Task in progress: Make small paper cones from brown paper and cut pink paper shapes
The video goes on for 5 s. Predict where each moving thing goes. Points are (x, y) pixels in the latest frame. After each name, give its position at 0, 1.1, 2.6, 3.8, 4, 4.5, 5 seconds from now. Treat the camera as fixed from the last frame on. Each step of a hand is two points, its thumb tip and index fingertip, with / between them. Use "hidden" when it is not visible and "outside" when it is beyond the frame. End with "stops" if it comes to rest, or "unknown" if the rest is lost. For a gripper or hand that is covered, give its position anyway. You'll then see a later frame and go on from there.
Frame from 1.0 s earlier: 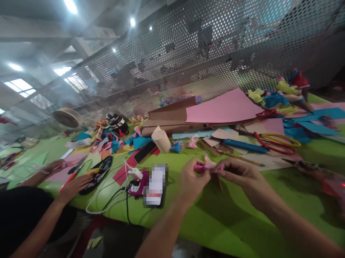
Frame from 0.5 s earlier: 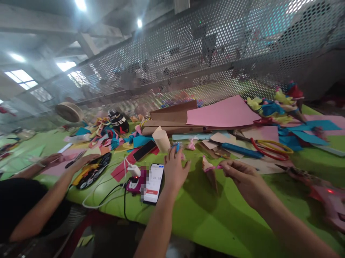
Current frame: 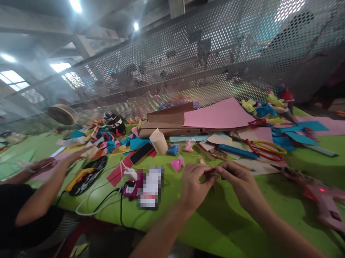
brown paper cone with peach swirl top: (208, 172) (208, 172) (208, 172) (205, 164) (206, 167) (202, 168) (193, 165)
thin pink strip: (215, 171) (211, 172) (210, 172) (218, 164) (213, 166) (211, 167) (208, 171)
left hand: (218, 174)/(217, 171) (209, 168)/(211, 181) (207, 168)/(210, 178) (203, 174)/(206, 162) (202, 174)/(207, 164) (198, 160)/(207, 164) (211, 172)/(200, 161)
right hand: (216, 168)/(218, 175) (214, 170)/(214, 176) (213, 173)/(211, 175) (220, 165)/(219, 166) (216, 168)/(215, 170) (216, 168)/(216, 172) (211, 171)/(210, 176)

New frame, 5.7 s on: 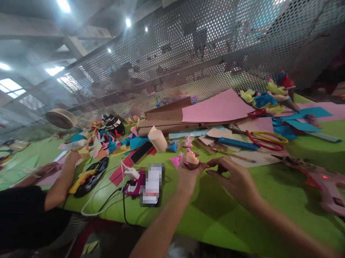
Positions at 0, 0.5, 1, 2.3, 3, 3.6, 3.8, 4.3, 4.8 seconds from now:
brown paper cone with peach swirl top: (191, 160) (192, 160) (193, 160) (190, 159) (192, 159) (192, 159) (191, 159) (191, 159) (200, 161)
left hand: (210, 163)/(198, 156) (209, 163)/(200, 156) (210, 166)/(199, 156) (207, 163)/(197, 155) (208, 163)/(198, 155) (208, 163)/(199, 156) (209, 164)/(199, 156) (208, 163)/(198, 156) (197, 158)/(203, 161)

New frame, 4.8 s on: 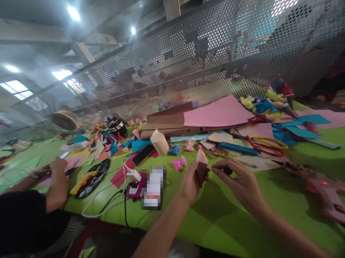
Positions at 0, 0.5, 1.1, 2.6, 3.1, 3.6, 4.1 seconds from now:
left hand: (198, 161)/(204, 165) (203, 161)/(207, 169) (206, 165)/(209, 166) (203, 163)/(212, 164) (201, 161)/(208, 162) (203, 164)/(211, 162) (203, 162)/(212, 162)
right hand: (214, 168)/(213, 170) (212, 169)/(211, 172) (214, 170)/(211, 172) (211, 170)/(216, 172) (209, 173)/(211, 169) (213, 171)/(213, 171) (213, 169)/(213, 174)

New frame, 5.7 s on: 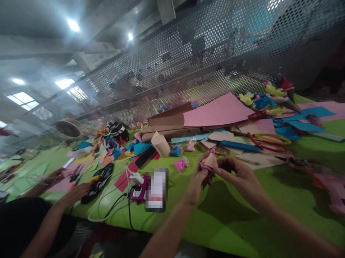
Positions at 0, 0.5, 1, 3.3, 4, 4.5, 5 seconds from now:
brown paper cone with peach swirl top: (209, 166) (210, 163) (211, 164) (213, 161) (213, 161) (209, 158) (213, 158)
left hand: (209, 168)/(210, 157) (213, 172)/(205, 154) (216, 175)/(202, 153) (210, 166)/(213, 166) (208, 164)/(211, 169) (206, 162)/(209, 160) (210, 168)/(209, 157)
right hand: (212, 167)/(216, 168) (217, 165)/(217, 166) (216, 165)/(216, 169) (213, 166)/(215, 170) (213, 167)/(217, 172) (217, 166)/(218, 159) (214, 165)/(215, 166)

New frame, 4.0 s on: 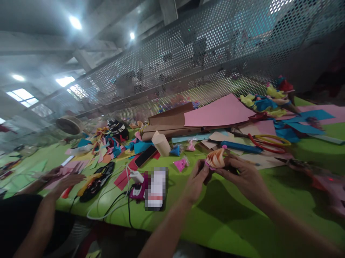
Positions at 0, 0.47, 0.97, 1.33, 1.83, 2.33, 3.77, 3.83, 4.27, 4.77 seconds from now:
brown paper cone with peach swirl top: (214, 161) (210, 158) (214, 158) (214, 159) (215, 158) (216, 159) (212, 158) (211, 157) (204, 153) (200, 153)
thin pink strip: (210, 166) (208, 163) (211, 163) (211, 164) (212, 162) (213, 162) (211, 164) (210, 163) (203, 158) (200, 159)
left hand: (210, 164)/(211, 168) (207, 162)/(210, 160) stops
right hand: (214, 167)/(218, 172) (218, 165)/(219, 159) (215, 165)/(216, 166) (215, 164)/(217, 168) (215, 164)/(218, 169) (216, 164)/(218, 168) (216, 163)/(214, 158) (217, 162)/(215, 158) (210, 167)/(209, 160) (211, 166)/(210, 164)

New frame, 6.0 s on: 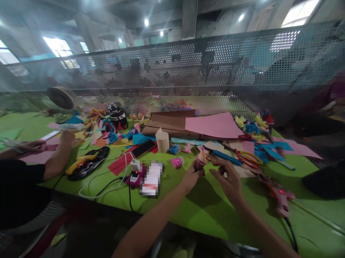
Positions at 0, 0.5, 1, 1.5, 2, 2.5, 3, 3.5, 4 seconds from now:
brown paper cone with peach swirl top: (201, 161) (208, 165) stops
thin pink strip: (199, 163) (207, 166) (208, 166) (208, 166) (207, 166) stops
left hand: (206, 173)/(203, 162) (207, 176)/(207, 168) (211, 176)/(209, 171) (210, 171)/(209, 171) (209, 171)/(209, 170) (209, 170)/(207, 172) (206, 167)/(210, 169) (207, 166)/(209, 169) (205, 164)/(209, 168)
right hand: (211, 167)/(213, 165) (213, 168)/(215, 171) (212, 168)/(217, 173) (213, 168)/(216, 174) (211, 171)/(214, 174) stops

